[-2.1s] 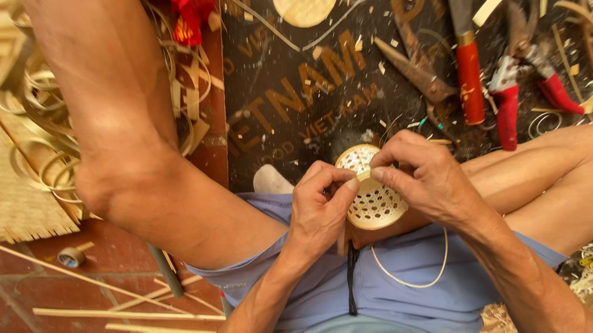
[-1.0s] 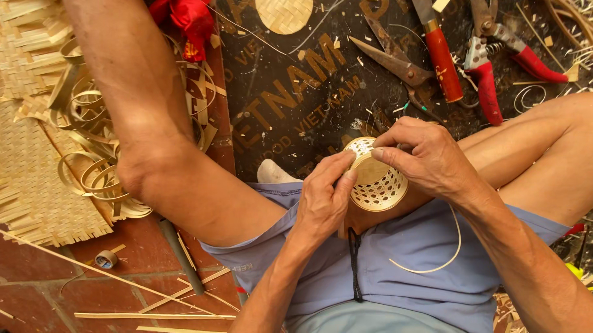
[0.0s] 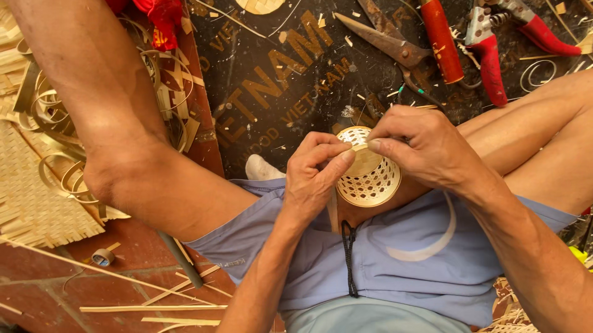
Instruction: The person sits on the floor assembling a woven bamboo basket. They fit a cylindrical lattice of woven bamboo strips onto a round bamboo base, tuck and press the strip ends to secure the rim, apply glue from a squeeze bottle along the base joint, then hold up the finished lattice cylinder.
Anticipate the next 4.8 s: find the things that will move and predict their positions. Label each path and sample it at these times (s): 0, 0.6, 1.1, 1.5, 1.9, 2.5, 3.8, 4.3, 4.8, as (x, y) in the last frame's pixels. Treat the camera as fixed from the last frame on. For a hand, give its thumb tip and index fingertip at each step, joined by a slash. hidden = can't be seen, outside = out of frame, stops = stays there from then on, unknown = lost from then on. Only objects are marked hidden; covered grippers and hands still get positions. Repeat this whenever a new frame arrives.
woven bamboo lattice basket: (367, 170) (359, 172) (360, 164) (362, 179) (340, 168) (328, 160) (343, 174) (357, 171) (353, 168)
thin bamboo strip: (448, 200) (434, 213) (460, 198) (469, 240) (409, 150) (411, 150) (330, 161) (451, 201) (446, 191)
left hand: (350, 156)/(349, 149) (339, 163)/(341, 149) (341, 157)/(343, 146) (343, 160)/(343, 154) (324, 184)/(326, 179) (314, 180)/(320, 175) (320, 177)/(323, 169) (339, 160)/(337, 151) (331, 166)/(330, 159)
right hand: (371, 144)/(372, 140) (364, 148)/(364, 142) (371, 147)/(367, 141) (367, 150)/(368, 136) (333, 179)/(332, 175) (324, 169)/(324, 166) (340, 152)/(351, 143) (360, 146)/(358, 144) (358, 152)/(355, 154)

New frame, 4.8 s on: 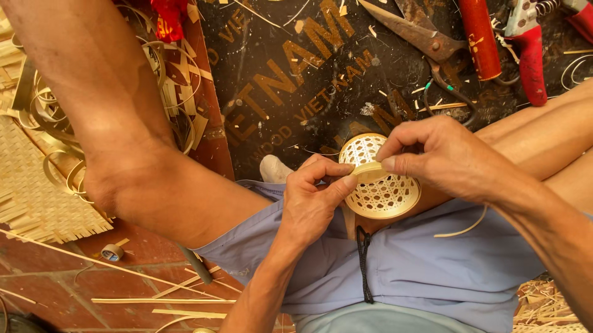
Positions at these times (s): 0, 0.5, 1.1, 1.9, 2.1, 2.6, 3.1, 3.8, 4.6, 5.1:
woven bamboo lattice basket: (378, 181) (378, 187) (367, 184) (360, 188) (362, 189) (366, 191) (373, 189) (377, 191) (371, 190) (372, 186)
thin bamboo strip: (484, 212) (475, 228) (460, 202) (354, 172) (355, 174) (459, 218) (357, 178) (368, 168) (358, 173) (367, 168)
left hand: (355, 179)/(353, 170) (371, 176)/(358, 169) (345, 179)/(339, 176) (351, 182)/(338, 178) (354, 186)/(337, 179) (349, 176)/(340, 175) (356, 189)/(349, 185) (366, 176)/(357, 171) (352, 189)/(352, 171) (357, 179)/(356, 170)
right hand: (385, 165)/(380, 165) (384, 171)/(384, 164) (368, 161)/(371, 151) (364, 170)/(361, 165) (365, 170)/(363, 165) (361, 168)/(363, 160) (372, 170)/(374, 160) (377, 166)/(379, 156) (372, 169)/(382, 160) (382, 170)/(385, 159)

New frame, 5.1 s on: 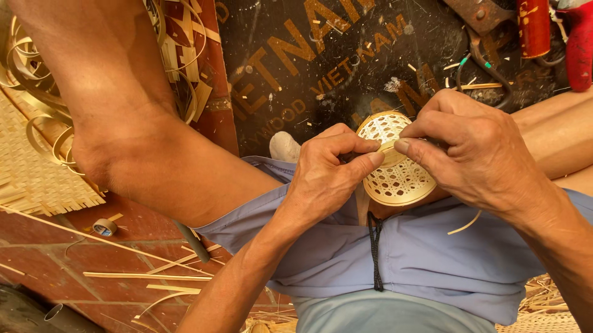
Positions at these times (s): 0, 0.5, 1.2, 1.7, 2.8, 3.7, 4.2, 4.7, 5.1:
woven bamboo lattice basket: (395, 165) (400, 171) (403, 168) (406, 165) (403, 148) (404, 165) (416, 165) (421, 166) (428, 141)
thin bamboo strip: (390, 145) (400, 143) (391, 148) (432, 140) (402, 134) (399, 140) (394, 146) (404, 145) (439, 141)
left hand: (379, 157)/(377, 147) (381, 153)/(380, 143) (377, 165)/(376, 149) (376, 167)/(380, 150) (389, 148)/(384, 138) (385, 150)/(388, 137) (386, 164)/(384, 150) (392, 159)/(392, 146) (392, 166)/(391, 154)
right hand: (408, 147)/(413, 136) (415, 144)/(417, 135) (405, 141)/(414, 129) (444, 128)/(448, 111) (415, 137)/(412, 115) (419, 144)/(414, 130) (421, 146)/(419, 136) (426, 141)/(441, 132) (402, 183)/(401, 163)

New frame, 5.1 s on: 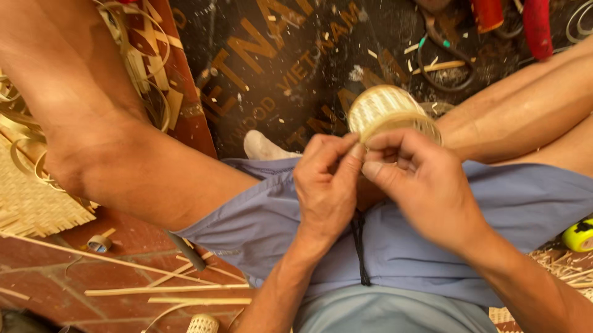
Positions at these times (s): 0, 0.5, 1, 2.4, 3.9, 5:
woven bamboo lattice basket: (389, 118) (368, 117) (375, 120) (382, 118) (409, 134) (405, 125)
thin bamboo strip: (398, 117) (394, 108) (397, 111) (405, 108) (388, 120) (414, 99)
left hand: (357, 147)/(356, 136) (350, 147)/(352, 135) (352, 150)/(353, 142) (361, 155)/(360, 137) (379, 166)/(371, 132) (365, 139)/(362, 111)
right hand: (365, 163)/(364, 143) (362, 137)/(358, 126) (364, 138)/(370, 122) (383, 160)/(372, 142) (392, 99)/(387, 92) (442, 137)/(450, 118)

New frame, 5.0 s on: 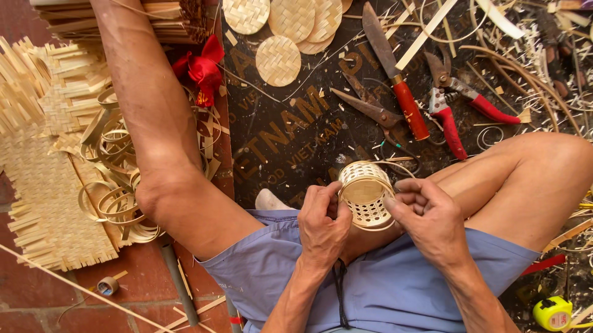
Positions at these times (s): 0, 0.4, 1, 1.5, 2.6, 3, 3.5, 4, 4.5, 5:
woven bamboo lattice basket: (366, 194) (374, 212) (353, 195) stops
thin bamboo strip: (371, 179) (385, 192) (320, 248) (272, 167) (347, 214) (361, 228) (363, 231) (232, 190) (299, 200) (407, 182)
red-handled knife: (396, 78) (396, 78) (396, 78) (381, 61) (396, 246) (414, 254) (429, 232) (393, 219) (358, 256) (426, 241)
left hand: (340, 201)/(337, 182) (353, 198)/(351, 197) (312, 217)/(312, 201) (278, 188)/(292, 181) (332, 228)/(347, 229) (345, 249)/(360, 252) (330, 293)/(342, 289) (238, 202)/(246, 197) (288, 213)/(288, 203) (312, 243)/(318, 233)
right hand: (392, 205)/(398, 193) (395, 207)/(387, 205) (397, 257)/(389, 249) (363, 73)/(366, 67) (378, 242)/(355, 203) (389, 232)/(371, 203) (402, 186)/(384, 157) (374, 198)/(358, 179) (333, 207)/(318, 179) (409, 206)/(398, 168)

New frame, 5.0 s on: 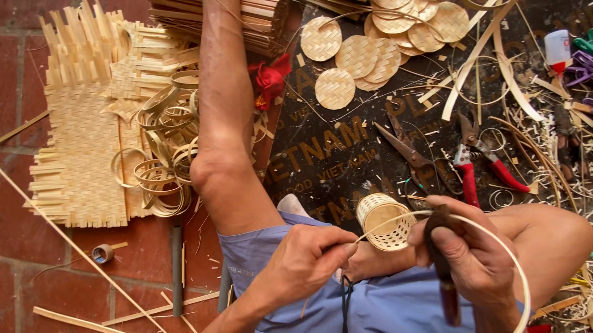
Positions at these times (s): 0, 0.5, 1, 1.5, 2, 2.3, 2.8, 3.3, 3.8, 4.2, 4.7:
thin bamboo strip: (445, 215) (494, 223) (511, 213) (425, 208) (386, 195) (359, 204) (341, 165) (305, 207) (502, 258) (480, 285) (484, 287)
red-handled knife: (445, 273) (425, 284) (451, 273) (423, 264) (415, 248) (419, 221) (414, 198) (410, 163) (407, 139) stops
left hand: (348, 249)/(353, 242) (368, 256)/(372, 246) (353, 277)/(357, 263) (362, 254)/(366, 238) (363, 229)/(362, 210) (343, 228)/(335, 211) (326, 208)/(315, 184) (283, 175)/(292, 175) (397, 193)/(401, 189) (391, 205)/(391, 199) (389, 213)/(388, 209)
right hand: (441, 235)/(435, 202) (417, 248)/(408, 218) (445, 235)/(430, 214) (411, 237)/(393, 215) (391, 215)/(371, 194) (398, 183)/(378, 162) (384, 139)/(356, 121) (343, 105)/(338, 91) (415, 178)/(411, 162) (438, 232)/(426, 216) (443, 232)/(431, 216)

